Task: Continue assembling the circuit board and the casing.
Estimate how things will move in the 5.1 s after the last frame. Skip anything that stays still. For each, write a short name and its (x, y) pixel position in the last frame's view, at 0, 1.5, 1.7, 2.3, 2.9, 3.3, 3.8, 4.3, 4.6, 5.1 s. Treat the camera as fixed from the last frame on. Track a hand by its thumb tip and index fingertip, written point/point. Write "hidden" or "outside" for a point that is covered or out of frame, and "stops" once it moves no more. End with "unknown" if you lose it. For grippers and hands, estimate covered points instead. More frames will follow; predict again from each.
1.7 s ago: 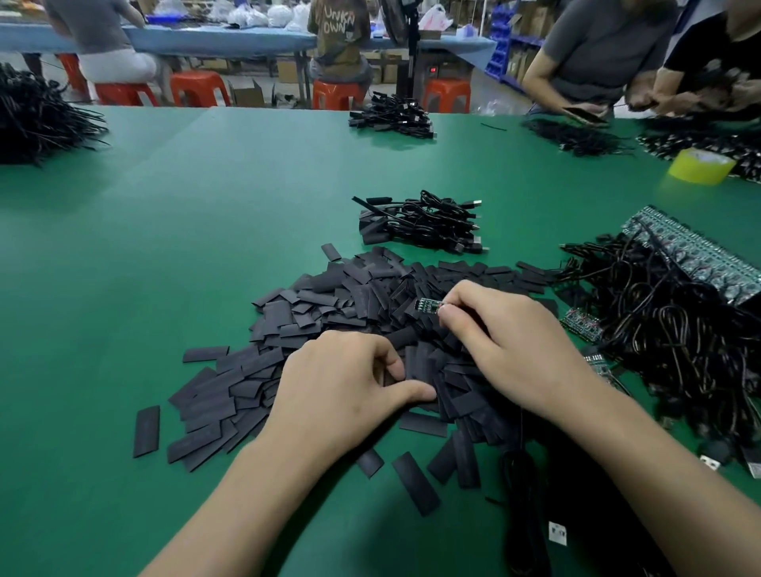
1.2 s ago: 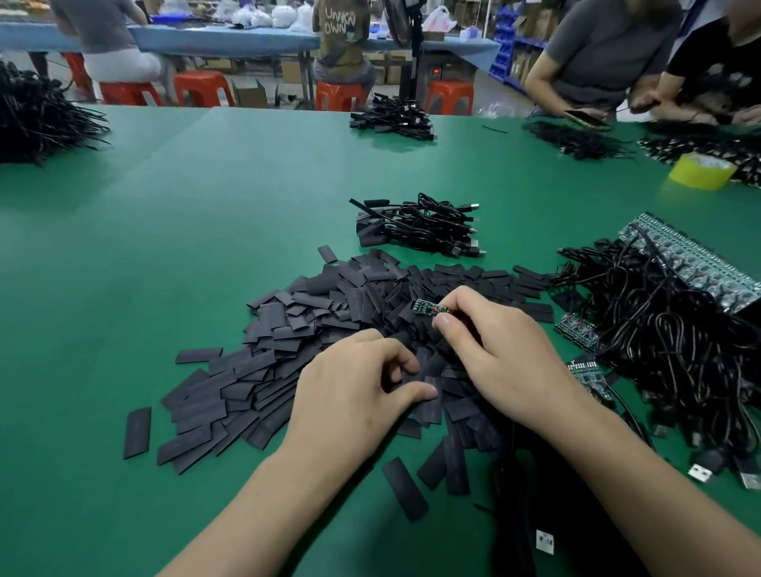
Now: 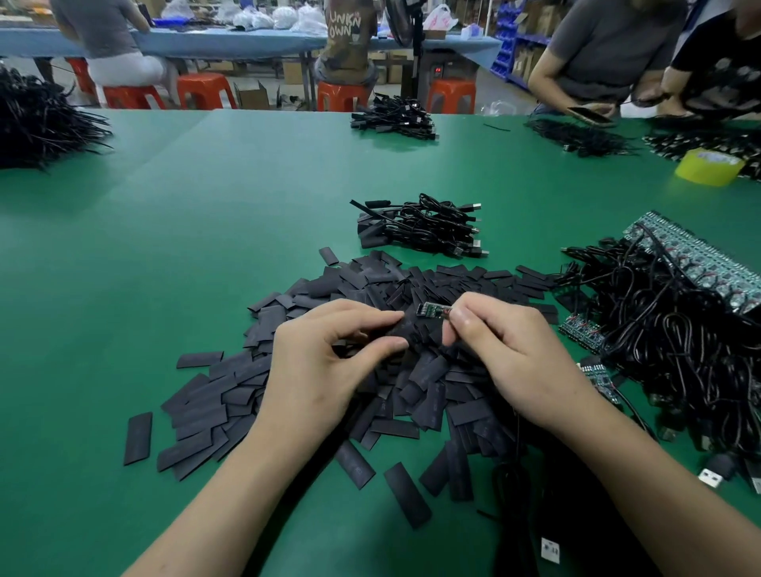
black USB cable with small circuit board: (434, 310) (429, 343) (431, 342) (429, 338) (430, 335) (430, 342) (435, 325) (431, 327) stops
flat black sleeve casing: (401, 327) (405, 348) (406, 346) (406, 341) (408, 337) (411, 343) (411, 318) stops
left hand: (401, 340)/(401, 314) (403, 357)/(409, 330) (405, 356)/(409, 329) (406, 349)/(405, 327) (409, 344)/(408, 322) (410, 348)/(410, 327) (398, 331)/(388, 310) (388, 319)/(388, 311) stops
right hand: (452, 309)/(448, 345) (436, 331)/(453, 380) (439, 331)/(453, 381) (433, 341)/(437, 355) (435, 333)/(435, 347) (430, 340)/(436, 359) (441, 324)/(436, 343) (435, 327)/(434, 346) stops

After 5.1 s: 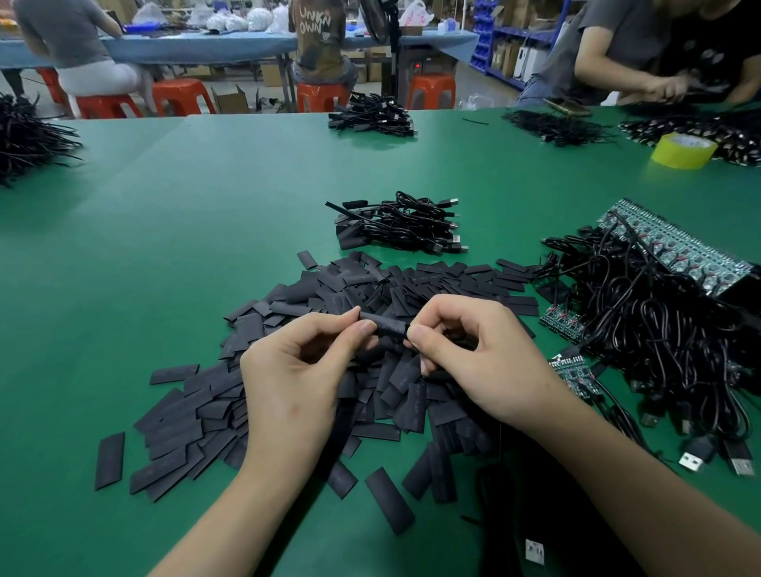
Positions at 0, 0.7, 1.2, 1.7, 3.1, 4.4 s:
black USB cable with small circuit board: (405, 331) (397, 329) (388, 337) (407, 321) (405, 327) (396, 323)
flat black sleeve casing: (383, 324) (387, 322) (379, 327) (383, 317) (380, 316) (370, 304)
left hand: (366, 327)/(363, 316) (389, 338)/(379, 324) (379, 336)/(375, 339) (365, 319)/(357, 300) (371, 326)/(360, 302) (390, 327)/(362, 283)
right hand: (411, 328)/(414, 348) (405, 334)/(407, 345) (398, 341)/(399, 351) (412, 321)/(400, 328) (409, 324)/(388, 321) (409, 337)/(389, 331)

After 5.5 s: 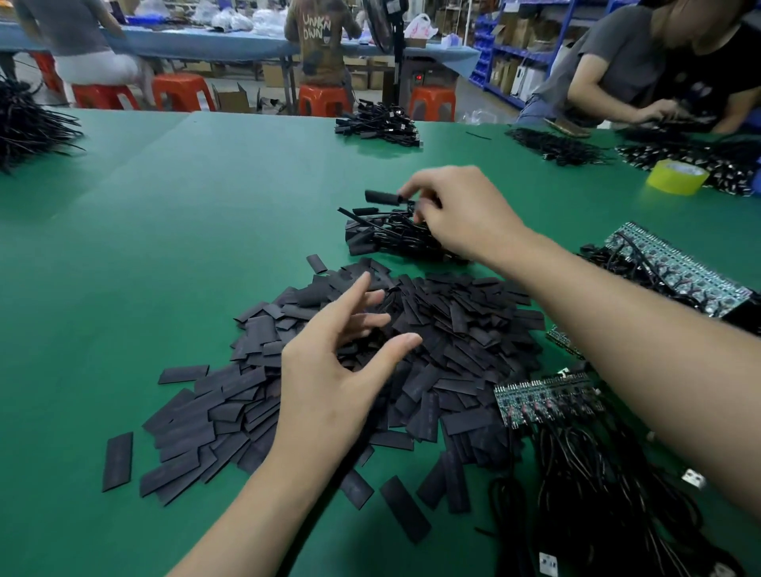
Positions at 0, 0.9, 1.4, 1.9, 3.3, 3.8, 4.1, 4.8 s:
flat black sleeve casing: (382, 198) (371, 210) stops
circuit board strip with black cables: (547, 400) (528, 405) (479, 361) (508, 360) (556, 384) hidden hidden hidden
black USB cable with small circuit board: hidden hidden hidden (428, 355) (390, 339) (405, 341) (410, 339) (422, 324)
flat black sleeve casing: hidden hidden hidden hidden hidden (368, 376) (378, 370) (385, 335)
left hand: (416, 340)/(367, 267) (441, 361)/(437, 352) (447, 378)/(447, 375) (432, 364)/(436, 363) (391, 439)/(347, 410) (403, 375)/(378, 381) (404, 373)/(402, 378) (388, 342)/(385, 322)
right hand: (424, 200)/(398, 196) (496, 390)/(516, 389) (452, 368)/(455, 369) (476, 362)/(475, 364) (407, 341)/(412, 358) (410, 363)/(417, 369) (418, 355)/(423, 355) (443, 314)/(466, 356)

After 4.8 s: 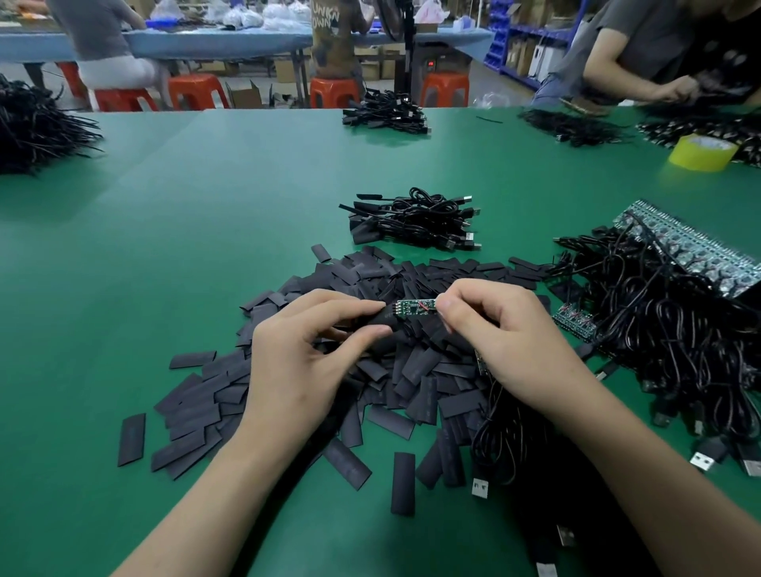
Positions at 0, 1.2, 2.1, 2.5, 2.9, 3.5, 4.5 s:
black USB cable with small circuit board: (416, 307) (415, 305) (415, 319) (416, 326) stops
flat black sleeve casing: (380, 319) (380, 311) (382, 325) (387, 332) (395, 334) (392, 327) (391, 329)
left hand: (383, 325)/(380, 306) (385, 321)/(377, 300) (386, 338)/(385, 311) (383, 341)/(387, 318) (395, 342)/(396, 319) (393, 336)/(392, 316) (396, 340)/(395, 311)
right hand: (437, 297)/(460, 338) (435, 296)/(461, 342) (432, 307)/(454, 350) (428, 312)/(452, 352) (423, 318)/(439, 358) (418, 321)/(421, 336) (418, 326)/(420, 346)

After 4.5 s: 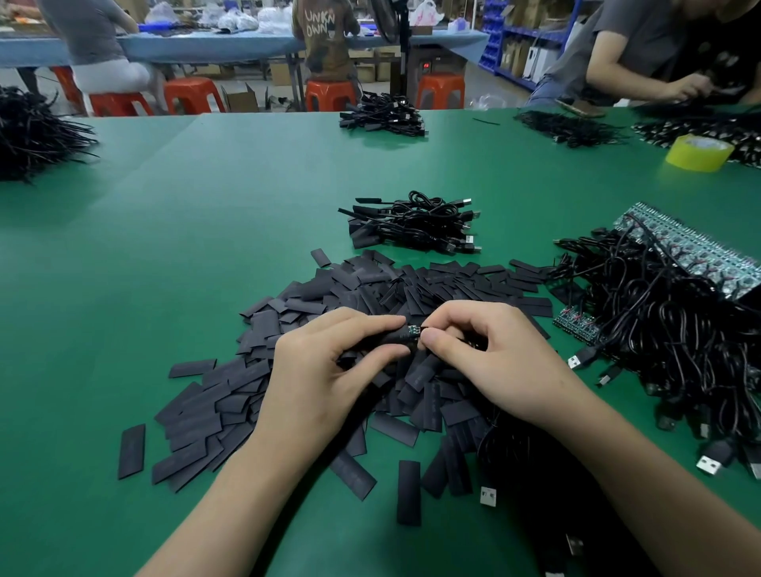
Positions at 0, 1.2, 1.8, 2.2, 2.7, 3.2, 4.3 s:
circuit board strip with black cables: hidden hidden hidden hidden (516, 365) (516, 365) (470, 356)
black USB cable with small circuit board: (416, 332) (420, 323) (417, 328) (410, 325) (431, 239) (408, 220) hidden
flat black sleeve casing: (394, 335) (394, 312) (397, 314) (388, 307) (401, 235) (382, 225) hidden
left hand: (399, 346)/(398, 317) (382, 319)/(369, 299) (377, 316)/(374, 305) (367, 307)/(366, 288) (392, 323)/(393, 302) (406, 338)/(412, 321) (438, 364)/(439, 369)
right hand: (421, 332)/(423, 352) (424, 323)/(420, 346) (421, 329)/(416, 352) (414, 337)/(415, 342) (436, 234)/(435, 248) (414, 222)/(407, 219) (442, 365)/(446, 359)

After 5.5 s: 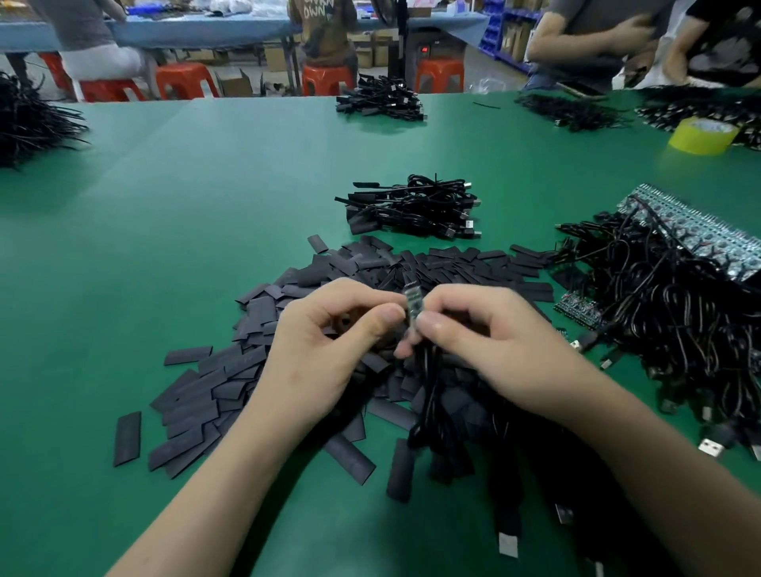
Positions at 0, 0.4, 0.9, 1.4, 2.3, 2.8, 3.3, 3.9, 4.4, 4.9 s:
black USB cable with small circuit board: (413, 305) (455, 218) (424, 302) (446, 270) (423, 325) (421, 333) (421, 321) stops
flat black sleeve casing: hidden hidden (393, 327) (393, 310) (400, 325) (403, 335) (396, 324) stops
left hand: (395, 312)/(404, 307) (378, 364)/(393, 355) (395, 326)/(405, 318) (390, 322)/(389, 298) (395, 330)/(396, 310) (408, 341)/(409, 323) (400, 331)/(400, 310) (398, 328)/(406, 310) stops
right hand: (414, 317)/(410, 346) (466, 227)/(479, 263) (406, 320)/(431, 343) (466, 265)/(471, 301) (428, 315)/(458, 344) (423, 326)/(438, 345) (430, 324)/(431, 326) (433, 324)/(427, 324) (435, 321)/(429, 320) (429, 320)/(424, 318)

